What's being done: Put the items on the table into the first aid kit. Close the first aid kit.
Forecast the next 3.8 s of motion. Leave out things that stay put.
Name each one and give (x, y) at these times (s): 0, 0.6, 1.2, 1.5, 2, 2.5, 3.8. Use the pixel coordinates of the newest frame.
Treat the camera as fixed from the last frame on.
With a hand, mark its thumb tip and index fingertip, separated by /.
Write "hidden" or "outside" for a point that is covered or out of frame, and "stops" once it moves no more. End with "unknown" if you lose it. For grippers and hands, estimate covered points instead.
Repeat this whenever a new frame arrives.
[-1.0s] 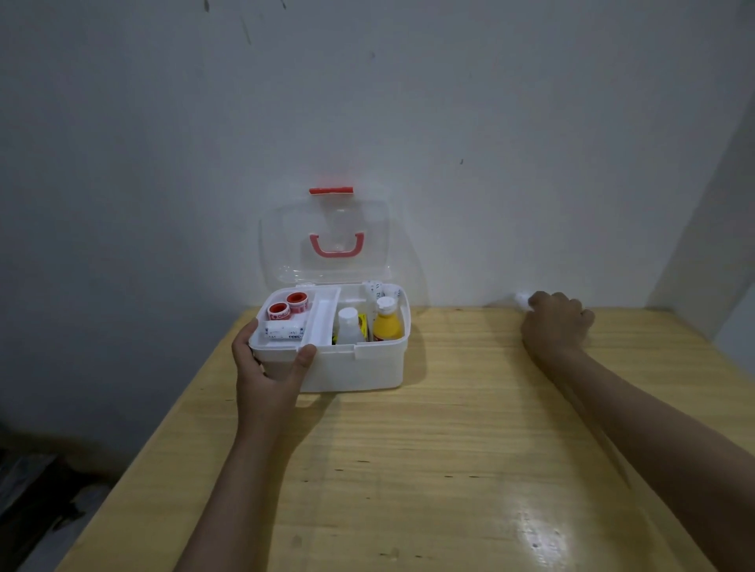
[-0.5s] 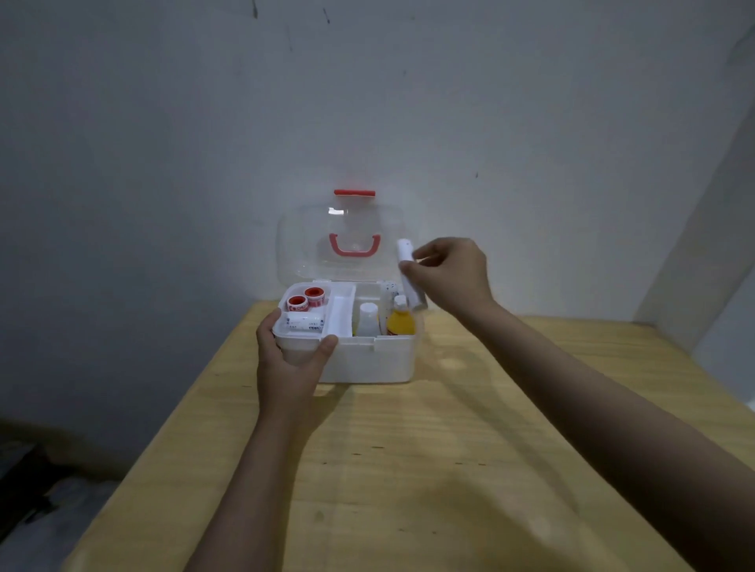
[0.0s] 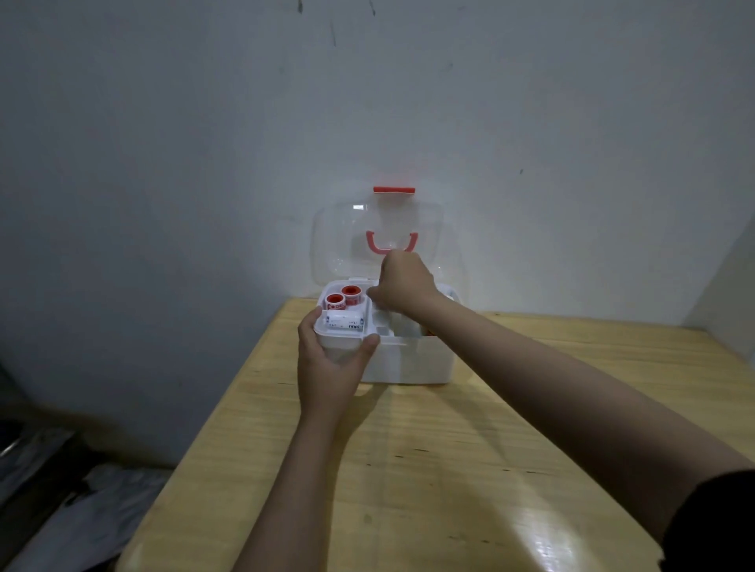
white first aid kit with clear lid and red handle: (388, 327) (391, 323) (391, 319) (389, 324) (393, 333) (390, 333) (410, 308)
left hand: (374, 338)/(323, 307) (374, 337)/(324, 306) (376, 335)/(323, 304) (375, 337)/(323, 306) (355, 321)/(328, 294) (343, 318)/(324, 300) (371, 287)/(351, 276)
right hand: (369, 290)/(380, 286) (447, 238)/(469, 220) (446, 257)/(460, 217) (449, 301)/(456, 261) (442, 342)/(447, 304) (422, 300)/(424, 286) (416, 317)/(427, 281)

